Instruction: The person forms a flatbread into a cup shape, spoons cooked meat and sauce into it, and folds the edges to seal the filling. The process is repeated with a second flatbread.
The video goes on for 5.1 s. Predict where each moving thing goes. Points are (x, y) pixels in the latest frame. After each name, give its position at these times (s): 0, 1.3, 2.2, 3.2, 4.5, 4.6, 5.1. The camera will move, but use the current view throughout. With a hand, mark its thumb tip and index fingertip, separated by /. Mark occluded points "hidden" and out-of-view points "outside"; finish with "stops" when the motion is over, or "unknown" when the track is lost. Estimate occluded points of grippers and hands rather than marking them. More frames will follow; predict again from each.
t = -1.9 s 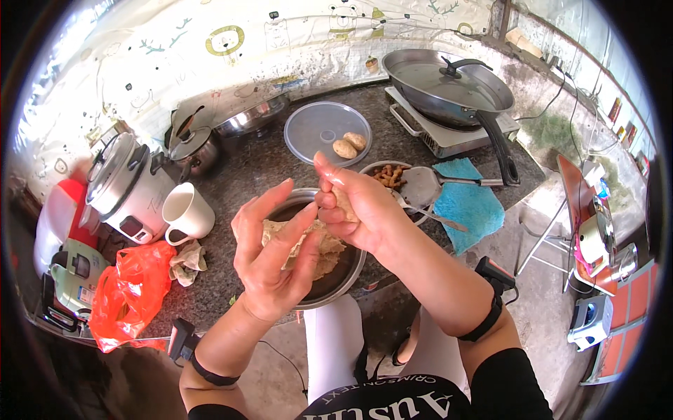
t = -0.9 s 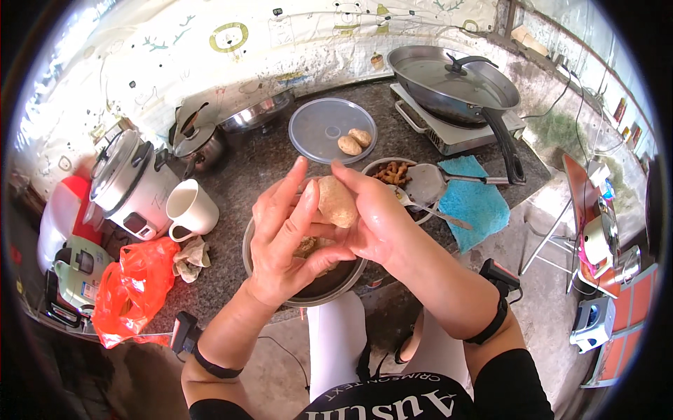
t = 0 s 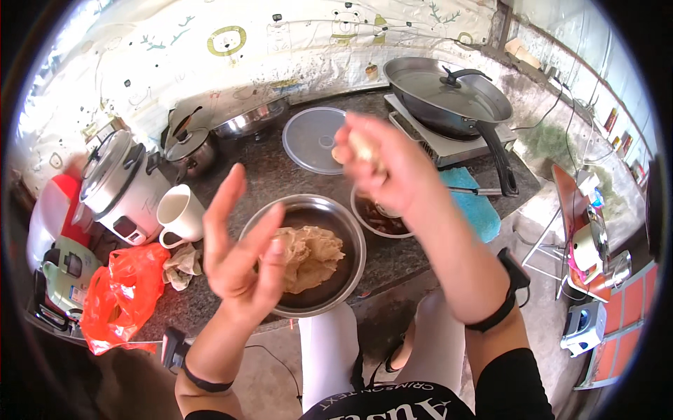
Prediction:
oval stuffed dough ball: (364, 150) hidden (325, 160) stops
dough piece for flatbread: hidden hidden (313, 233) (340, 220) (295, 221) stops
left hand: (277, 237)/(277, 209) (275, 257)/(269, 222) (300, 264)/(296, 231) (305, 264)/(301, 230) (295, 229)/(302, 219) (294, 231)/(297, 221) (304, 233)/(286, 208)
right hand: (348, 116)/(342, 137) (321, 200)/(320, 179) (323, 230)/(312, 221) (332, 234)/(326, 220) (303, 228)/(300, 196) (303, 231)/(300, 198) (313, 222)/(312, 207)

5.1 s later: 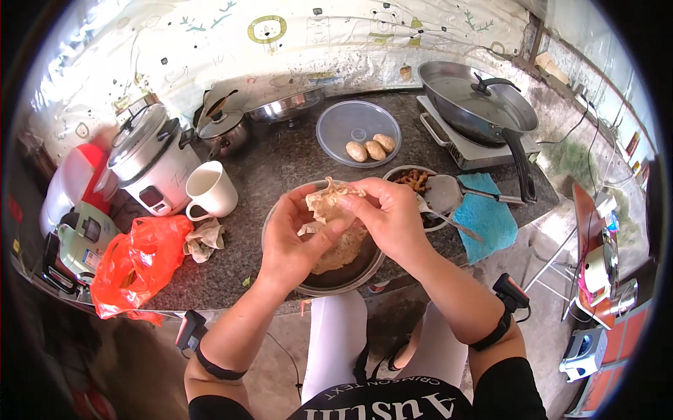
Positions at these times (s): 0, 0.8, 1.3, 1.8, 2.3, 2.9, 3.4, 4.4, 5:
dough piece for flatbread: (329, 204) (322, 215) (270, 215) (296, 213) (332, 205) (335, 202) (341, 208) stops
left hand: (333, 215)/(318, 190) (328, 224)/(330, 216) (281, 216)/(284, 210) (305, 216)/(305, 190) (325, 210)/(319, 181) (330, 206)/(320, 175) (333, 217)/(342, 191) (325, 212)/(320, 174) (329, 211)/(324, 182)
right hand: (342, 206)/(342, 193) (339, 203)/(336, 198) (340, 204)/(335, 200) (336, 217)/(332, 210) (347, 211)/(347, 199) (353, 198)/(349, 184) (350, 215)/(345, 200) (345, 204)/(345, 191) (348, 206)/(346, 189)

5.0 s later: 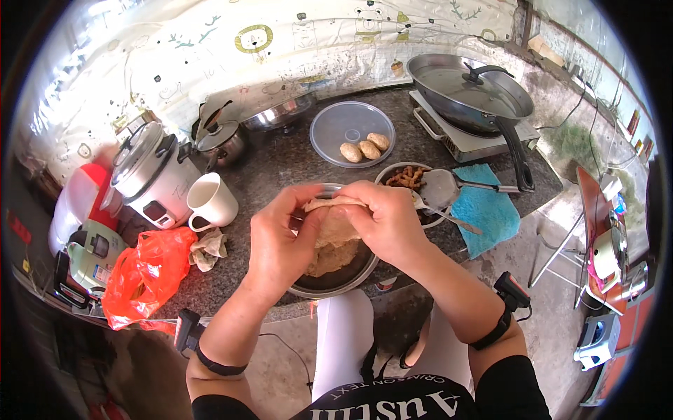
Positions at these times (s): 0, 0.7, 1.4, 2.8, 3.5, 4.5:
dough piece for flatbread: (334, 215) (334, 208) (338, 218) (341, 218) (346, 216) (348, 215)
left hand: (321, 215)/(314, 186) (330, 217)/(301, 163) (324, 213)/(323, 197) (317, 215)/(301, 149) (332, 214)/(321, 165) (334, 212)/(318, 153)
right hand: (339, 208)/(337, 192) (345, 206)/(343, 194) (343, 207)/(343, 199) (344, 209)/(339, 194) (349, 210)/(348, 199) (353, 210)/(349, 195)

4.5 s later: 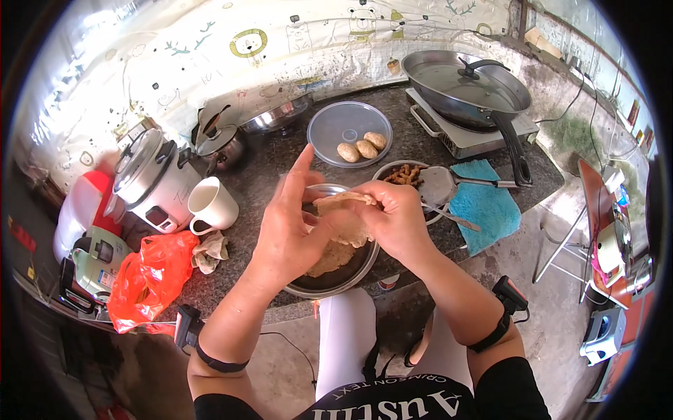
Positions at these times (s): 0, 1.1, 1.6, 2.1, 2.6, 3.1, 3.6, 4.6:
dough piece for flatbread: (344, 215) (353, 212) (353, 212) (354, 210) (356, 213) (359, 209) (330, 207) (357, 187)
metal spoon: (444, 213) (444, 213) (444, 213) (444, 213) (444, 213) (444, 213) (444, 213) (437, 184)
left hand: (330, 212)/(312, 154) (332, 215)/(312, 156) (340, 218)/(312, 151) (337, 214)/(317, 152) (341, 215)/(325, 164) (340, 201)/(349, 181) (312, 185)/(334, 179) (344, 163)/(364, 165)
right hand: (348, 210)/(345, 195) (353, 203)/(351, 192) (352, 207)/(353, 197) (355, 204)/(353, 195) (351, 208)/(354, 200) (355, 198)/(362, 199) (456, 207)/(473, 174) (439, 170)/(442, 182)

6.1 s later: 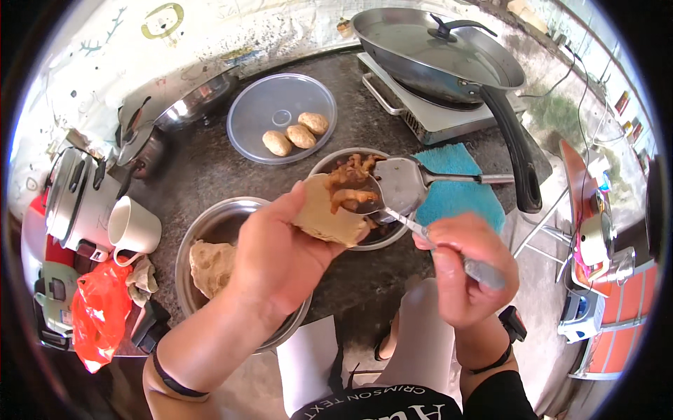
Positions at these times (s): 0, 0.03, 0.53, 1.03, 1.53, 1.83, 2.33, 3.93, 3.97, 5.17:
dough piece for flatbread: (329, 213) (332, 213) (328, 216) (321, 221) (310, 220) (263, 212) (266, 209) (269, 212) (269, 212) (260, 216)
metal spoon: (412, 226) (410, 229) (376, 241) (377, 234) (400, 230) (403, 230) (395, 228) (402, 215) (404, 214) (408, 209)
portion of cooked meat: (352, 197) (351, 199) (335, 208) (323, 215) (308, 217) (262, 210) (267, 206) (268, 210) (268, 210) (261, 214)
left hand: (297, 182)/(334, 175) (301, 182)/(340, 175) (296, 184)/(347, 181) (286, 185)/(342, 180) (278, 189)/(330, 185) (233, 181)/(279, 178) (237, 177)/(285, 178) (239, 179)/(286, 180) (240, 179)/(286, 180) (229, 184)/(276, 183)
right hand: (429, 249)/(435, 236) (421, 254)/(429, 240) (390, 292)/(390, 271) (408, 288)/(415, 271) (438, 264)/(442, 253) (421, 241)/(421, 233) (407, 234)/(407, 227) (431, 218)/(423, 213) (434, 217)/(426, 212) (434, 206)/(424, 209)

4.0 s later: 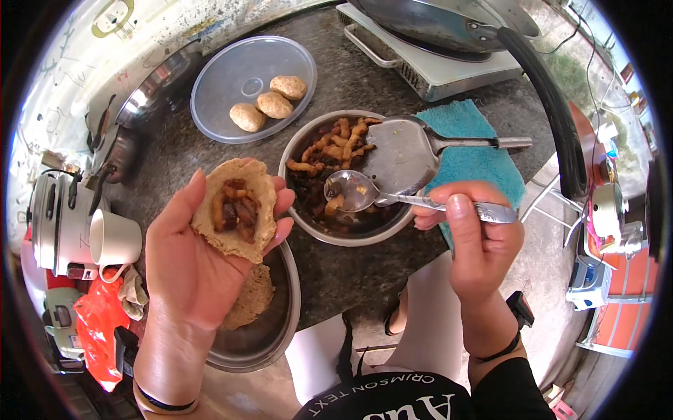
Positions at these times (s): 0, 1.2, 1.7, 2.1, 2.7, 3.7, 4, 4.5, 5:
dough piece for flatbread: (237, 209) (226, 216) (234, 209) (232, 211) (225, 214) (252, 247) (230, 236) (227, 213) (226, 215)
metal spoon: (412, 201) (418, 195) (376, 208) (396, 200) (369, 229) (380, 219) (379, 224) (385, 211) (382, 214)
portion of cooked meat: (236, 207) (227, 213) (234, 207) (232, 209) (225, 214) (252, 244) (230, 236) (228, 213) (227, 214)
left hand: (196, 174)/(253, 165) (183, 183)/(239, 172) (190, 173)/(249, 165) (189, 175)/(248, 166) (183, 179)/(240, 168) (199, 206)/(264, 193) (182, 200)/(244, 186) (182, 175)/(243, 168) (182, 174)/(244, 167)
right hand: (451, 200)/(439, 192) (452, 187)/(438, 190) (403, 203)/(389, 204) (417, 199)/(414, 198) (381, 256)/(386, 244) (420, 239)/(410, 225) (403, 240)/(398, 230) (421, 211)/(401, 213) (425, 214)/(401, 218)

